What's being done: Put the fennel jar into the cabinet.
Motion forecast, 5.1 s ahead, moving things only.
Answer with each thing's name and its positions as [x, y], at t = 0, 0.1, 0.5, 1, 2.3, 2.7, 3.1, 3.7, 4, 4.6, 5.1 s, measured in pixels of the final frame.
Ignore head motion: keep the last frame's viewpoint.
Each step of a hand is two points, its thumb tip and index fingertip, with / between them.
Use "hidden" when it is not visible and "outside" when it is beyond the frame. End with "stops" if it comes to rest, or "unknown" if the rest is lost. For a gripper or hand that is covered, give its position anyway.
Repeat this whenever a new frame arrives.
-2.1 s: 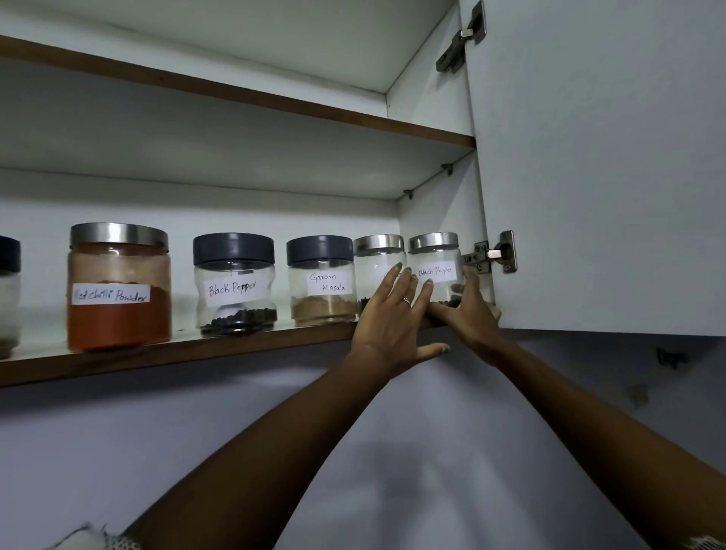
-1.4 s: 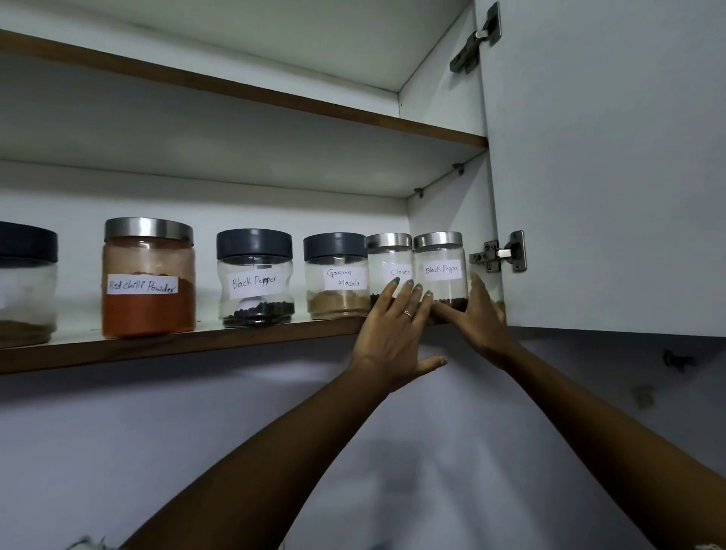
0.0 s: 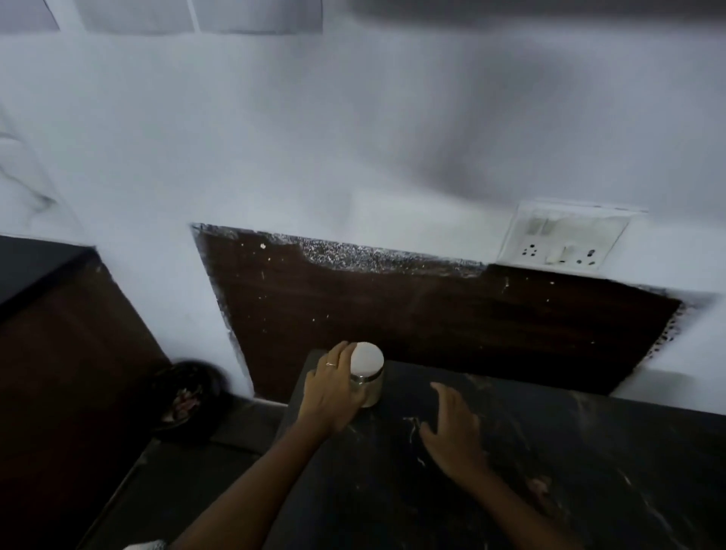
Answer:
left hand: [371, 381]/[355, 340] [365, 384]/[339, 341] [363, 405]/[340, 362] [371, 387]/[353, 367] unknown
right hand: [421, 415]/[434, 375] [406, 414]/[419, 374] [368, 412]/[389, 368] [368, 394]/[387, 358] unknown

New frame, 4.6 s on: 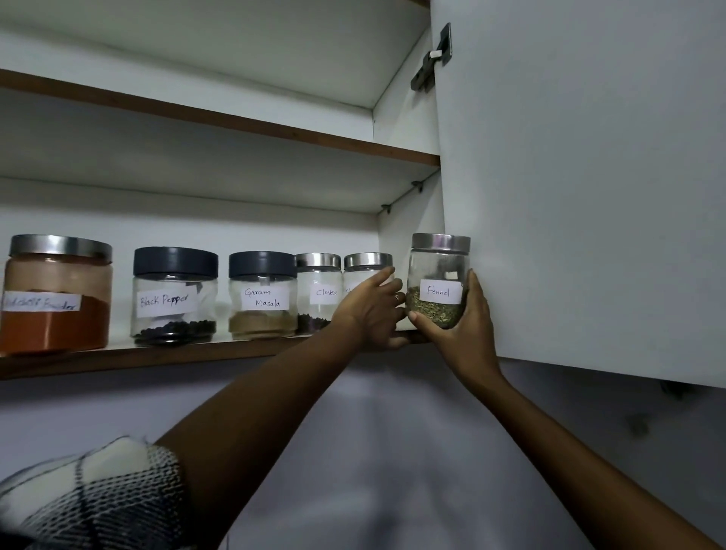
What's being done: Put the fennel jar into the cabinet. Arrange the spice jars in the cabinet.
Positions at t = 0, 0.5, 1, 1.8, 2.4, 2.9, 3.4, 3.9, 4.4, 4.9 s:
fennel jar with steel lid: [438, 281] [412, 290] [409, 291] stops
left hand: [415, 335]/[405, 302] [406, 331]/[392, 292] [414, 363]/[397, 302] [404, 375]/[395, 312] [286, 392]/[283, 378] outside outside outside outside outside
right hand: [410, 314]/[466, 265] [396, 322]/[436, 279] [401, 319]/[441, 295] [413, 342]/[432, 308] [304, 372]/[297, 366] outside outside outside outside outside

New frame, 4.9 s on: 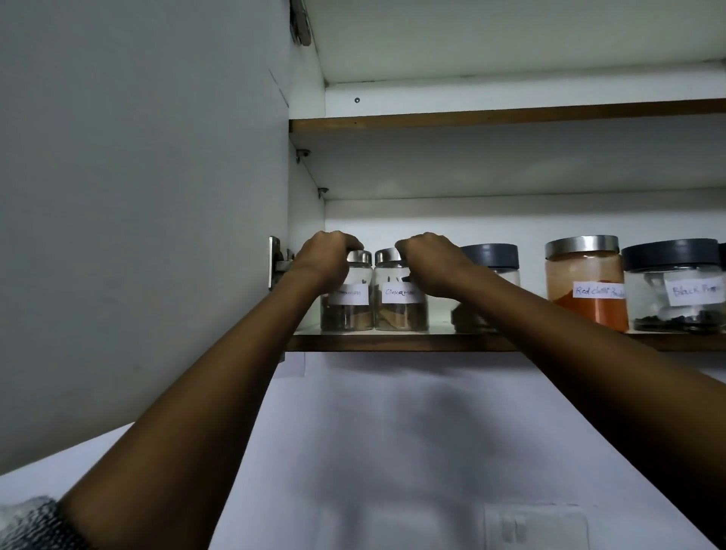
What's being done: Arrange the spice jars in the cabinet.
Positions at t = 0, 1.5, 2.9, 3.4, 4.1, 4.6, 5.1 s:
cinnamon sticks jar with steel lid: [400, 290] [386, 296] [392, 293] stops
coriander powder jar with dark lid: [490, 281] [490, 281] [490, 281] [486, 291] [477, 292] [453, 295] [440, 296]
red chilli powder jar: [586, 284] [586, 284] [586, 284] [584, 287] [545, 288] [509, 291] [488, 293]
left hand: [333, 254]/[359, 241] [344, 282]/[357, 268] [492, 213]/[484, 201] [495, 257]/[500, 250] [478, 260]/[487, 255] [450, 268]/[457, 261] [434, 275]/[443, 263]
right hand: [419, 263]/[410, 261] [391, 286]/[383, 269] [517, 180]/[511, 187] [617, 259]/[590, 249] [571, 258]/[553, 254] [528, 272]/[514, 264] [502, 277]/[494, 272]

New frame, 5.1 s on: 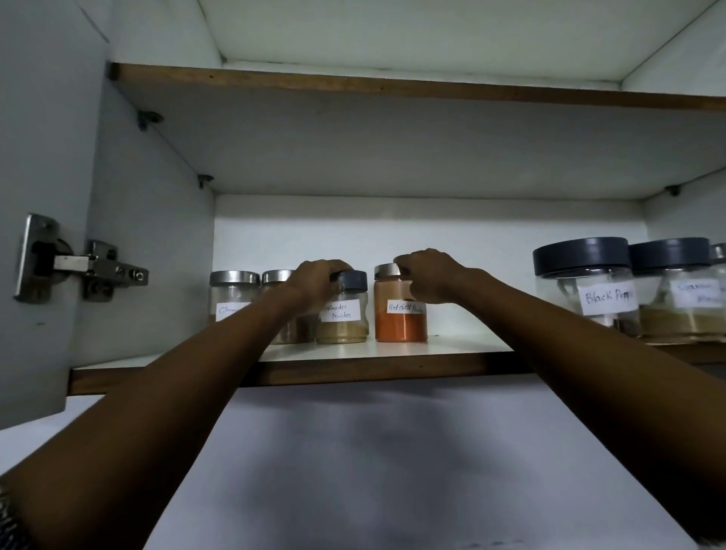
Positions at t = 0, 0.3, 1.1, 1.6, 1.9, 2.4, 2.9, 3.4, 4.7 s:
black pepper jar with dark lid: [588, 288] [588, 288] [588, 288] [588, 288] [588, 288] [588, 288] [603, 292] [562, 296] [448, 305]
garam masala jar with dark lid: [675, 289] [675, 289] [675, 289] [675, 289] [675, 289] [675, 289] [685, 291] [647, 294] [503, 304]
left hand: [337, 281]/[350, 268] [331, 283]/[345, 273] [330, 282]/[342, 252] [374, 217]/[370, 229] [457, 171]/[445, 191] [620, 208]/[594, 215] [608, 239]/[610, 242] [559, 248]/[570, 249] [442, 275]/[453, 272]
right hand: [413, 284]/[404, 278] [402, 287]/[394, 275] [402, 287]/[385, 253] [440, 222]/[426, 231] [567, 151]/[552, 168] outside/[667, 218] [696, 258]/[658, 258] [656, 259]/[622, 261] [507, 285]/[492, 282]

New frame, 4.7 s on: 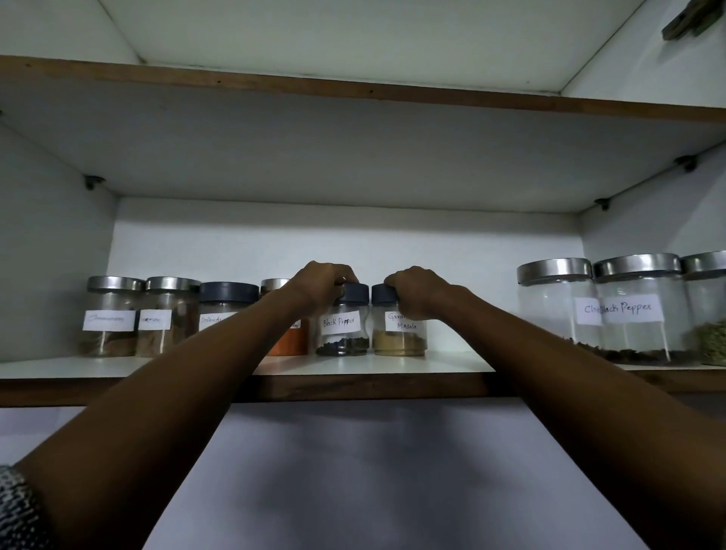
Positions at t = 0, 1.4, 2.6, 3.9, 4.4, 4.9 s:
black pepper jar with steel lid: [643, 310] [643, 310] [657, 311] [568, 314] [523, 317] [495, 317]
cloves jar with steel lid: [559, 306] [559, 306] [574, 314] [507, 314] [472, 317] [453, 318]
left hand: [337, 287]/[353, 284] [432, 217]/[426, 226] [555, 271]/[570, 256] [479, 280]/[500, 267] [448, 290]/[467, 277] [420, 301]/[443, 278]
right hand: [405, 300]/[395, 296] [525, 200]/[515, 213] [700, 268]/[659, 265] [595, 278]/[577, 271] [547, 289]/[537, 280] [520, 300]/[502, 281]

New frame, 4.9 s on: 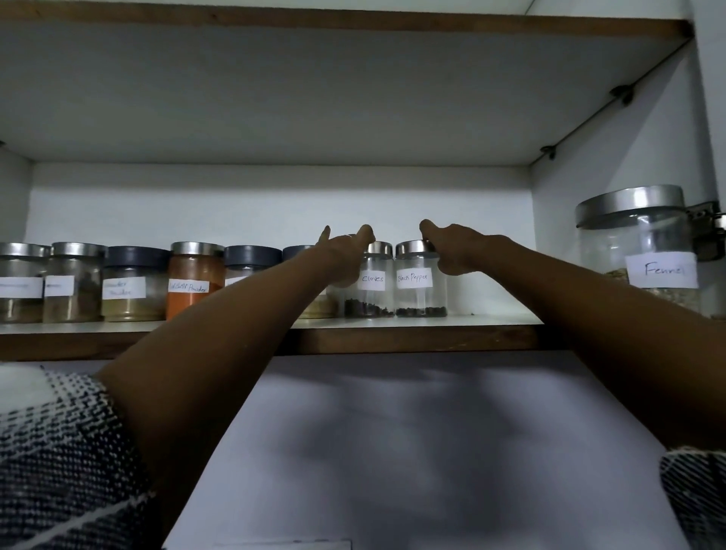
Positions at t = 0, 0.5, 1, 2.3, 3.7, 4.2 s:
fennel jar with steel lid: [639, 255] [639, 255] [639, 255] [645, 256] [491, 280] [489, 280]
cloves jar with steel lid: [369, 280] [368, 280] [381, 271] stops
left hand: [334, 262]/[365, 238] [329, 268]/[365, 236] [418, 212]/[417, 196] [593, 199]/[622, 191] [458, 267]/[478, 241] [459, 275]/[477, 224]
right hand: [443, 260]/[427, 240] [453, 266]/[429, 232] [451, 181]/[432, 188] [702, 185]/[638, 203] [520, 268]/[502, 243] [514, 281]/[500, 223]

